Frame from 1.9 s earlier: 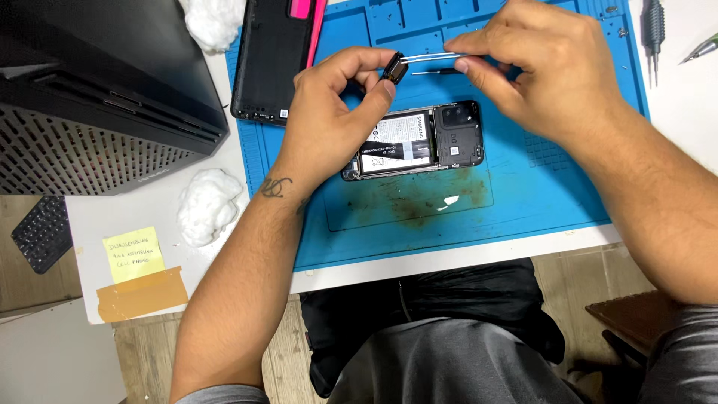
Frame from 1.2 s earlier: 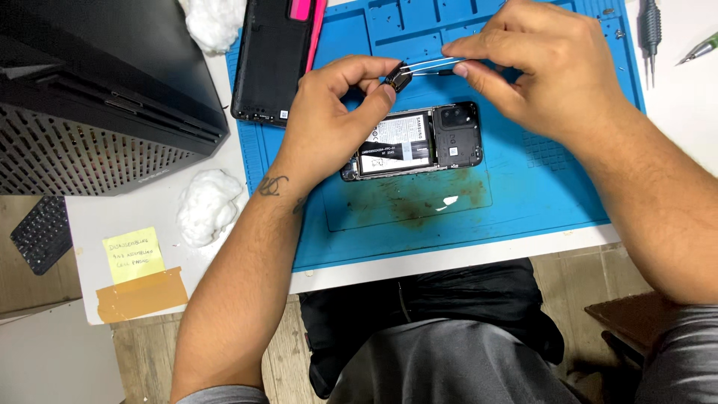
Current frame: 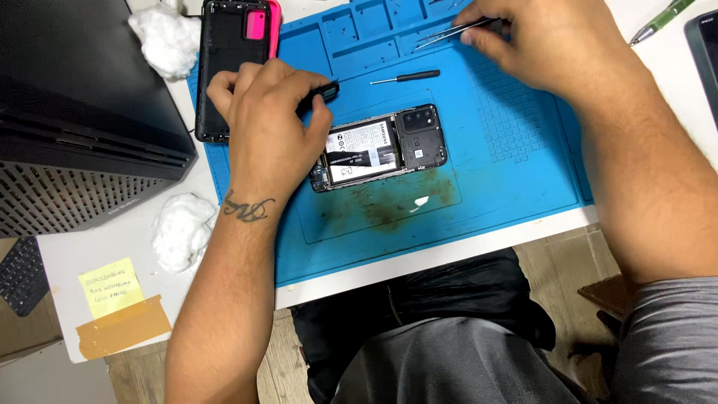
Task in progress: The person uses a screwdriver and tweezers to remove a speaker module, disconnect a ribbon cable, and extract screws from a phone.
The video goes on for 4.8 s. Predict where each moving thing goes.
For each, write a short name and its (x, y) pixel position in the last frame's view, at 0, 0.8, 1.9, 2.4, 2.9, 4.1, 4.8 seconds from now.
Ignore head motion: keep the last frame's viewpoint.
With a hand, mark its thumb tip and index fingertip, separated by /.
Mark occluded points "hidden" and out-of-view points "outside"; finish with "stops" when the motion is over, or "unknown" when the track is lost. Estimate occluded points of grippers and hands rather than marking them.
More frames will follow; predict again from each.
black speaker module: (321, 94) (269, 69) (303, 85) (332, 105) hidden hidden (298, 116)
metal tweezers: (460, 30) (460, 21) hidden (567, 30) hidden (548, 42) (548, 42)
small black screwdriver: (407, 77) (407, 77) (407, 77) (407, 77) (407, 77) (392, 148) (402, 144)
opened smartphone: (378, 149) (378, 149) (378, 149) (378, 149) (378, 149) (363, 144) (366, 146)
left hand: (316, 95)/(330, 83) (272, 65)/(275, 61) (305, 110)/(298, 76) (321, 117)/(315, 90) (387, 166)/(369, 107) (390, 161)/(383, 133) (400, 164)/(390, 159)

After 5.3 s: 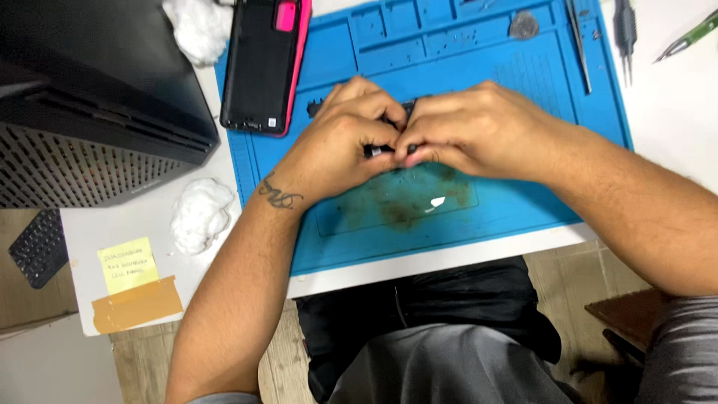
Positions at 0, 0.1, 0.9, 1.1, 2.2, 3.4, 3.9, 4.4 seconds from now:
left hand: (418, 164)/(403, 157) (418, 164)/(407, 148) (421, 167)/(417, 86) (421, 165)/(419, 92) (424, 159)/(418, 88) (418, 169)/(420, 83) (429, 162)/(418, 93) (418, 164)/(419, 93)

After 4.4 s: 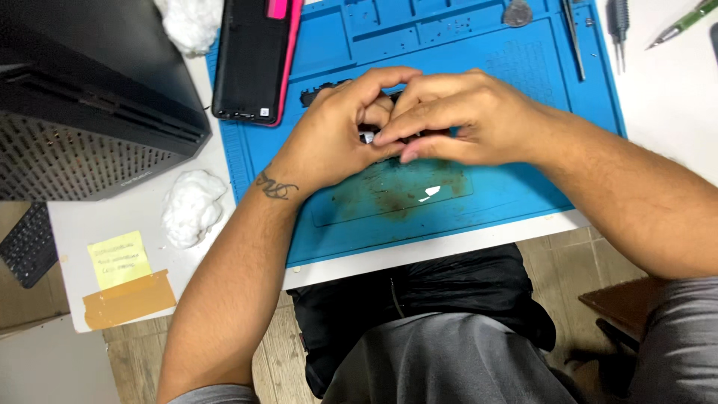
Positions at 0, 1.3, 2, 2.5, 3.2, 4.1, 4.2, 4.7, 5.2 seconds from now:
left hand: (416, 150)/(416, 76) (423, 144)/(432, 76) (429, 150)/(431, 63) (430, 149)/(430, 55) (436, 148)/(437, 102) (433, 143)/(433, 131) (431, 143)/(432, 133) (438, 148)/(423, 138) (438, 152)/(414, 141)
right hand: (405, 144)/(380, 135) (416, 151)/(427, 124) (430, 150)/(418, 145) (426, 165)/(434, 133) (448, 129)/(460, 117) (428, 117)/(464, 121) (424, 124)/(468, 124) (411, 149)/(465, 123) (425, 117)/(451, 129)

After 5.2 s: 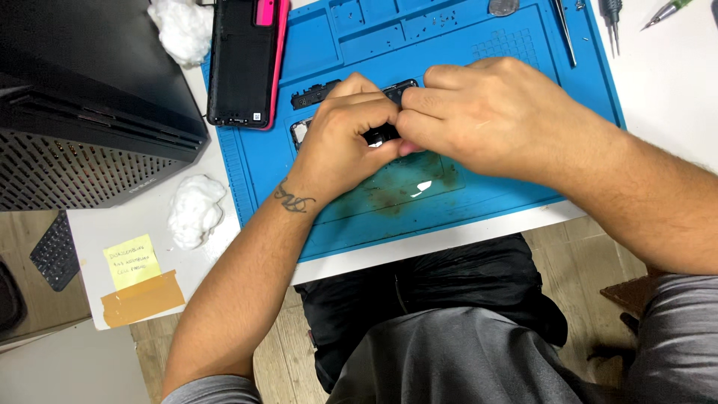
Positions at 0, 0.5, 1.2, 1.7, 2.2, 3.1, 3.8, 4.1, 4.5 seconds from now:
small black screwdriver: hidden hidden (414, 129) (412, 128) (409, 128) (434, 109) hidden hidden hidden
left hand: (423, 147)/(397, 136) (417, 144)/(393, 139) (424, 146)/(410, 91) (422, 137)/(410, 83) (420, 138)/(409, 80) (423, 131)/(421, 121) (433, 117)/(418, 130) (429, 120)/(414, 132) (426, 121)/(416, 130)
right hand: (404, 112)/(431, 123) (399, 134)/(405, 135) (401, 156)/(405, 125) (403, 139)/(408, 137) (407, 148)/(390, 126) (419, 131)/(436, 105) (413, 115)/(474, 91) (410, 114)/(472, 92) (408, 116)/(469, 100)

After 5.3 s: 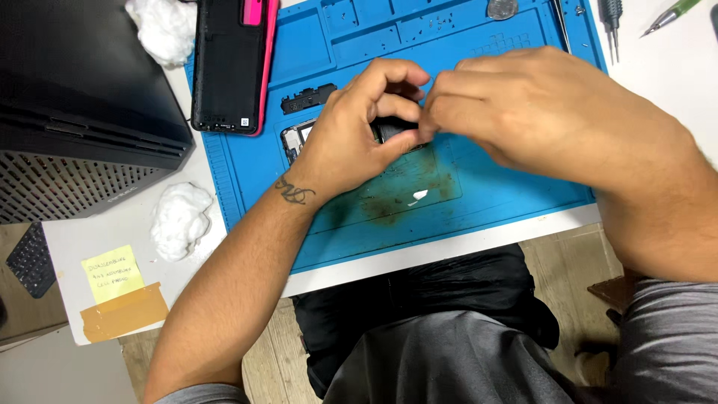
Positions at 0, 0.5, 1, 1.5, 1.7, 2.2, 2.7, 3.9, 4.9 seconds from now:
small black screwdriver: hidden hidden hidden (432, 96) (434, 99) (433, 102) hidden hidden (392, 78)
left hand: (433, 142)/(421, 88) (435, 133)/(427, 81) (431, 138)/(427, 82) (427, 114)/(425, 84) (424, 117)/(425, 90) (424, 118)/(424, 94) (425, 122)/(424, 107) (422, 128)/(423, 53) (397, 86)/(403, 75)
right hand: (465, 111)/(441, 123) (414, 114)/(468, 110) (435, 132)/(439, 120) (414, 111)/(435, 96) (412, 112)/(443, 96) (411, 113)/(447, 98) (407, 112)/(473, 105) (416, 113)/(443, 95) unknown

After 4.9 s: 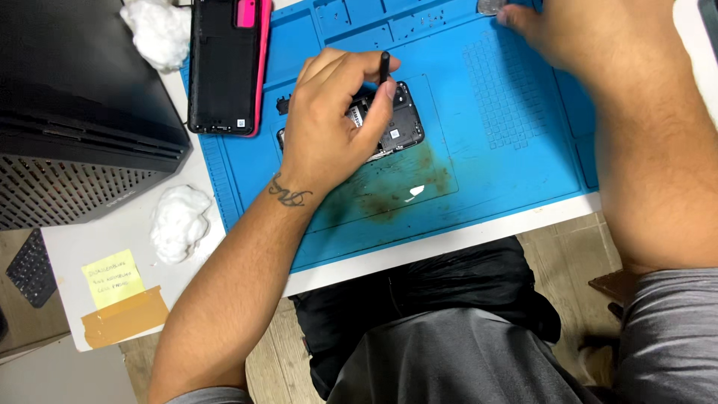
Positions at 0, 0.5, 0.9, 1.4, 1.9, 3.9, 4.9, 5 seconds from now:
metal tweezers: hidden hidden hidden (527, 13) (463, 91) hidden (461, 72) (463, 73)
small black screwdriver: (383, 76) (378, 80) (378, 80) (377, 79) (377, 78) (379, 69) (405, 74) (406, 76)
left hand: (388, 84)/(394, 73) (385, 86)/(388, 77) (382, 88)/(386, 78) (383, 86)/(387, 75) (383, 85)/(387, 76) (391, 81)/(390, 70) (411, 90)/(408, 90) (411, 92)/(410, 91)

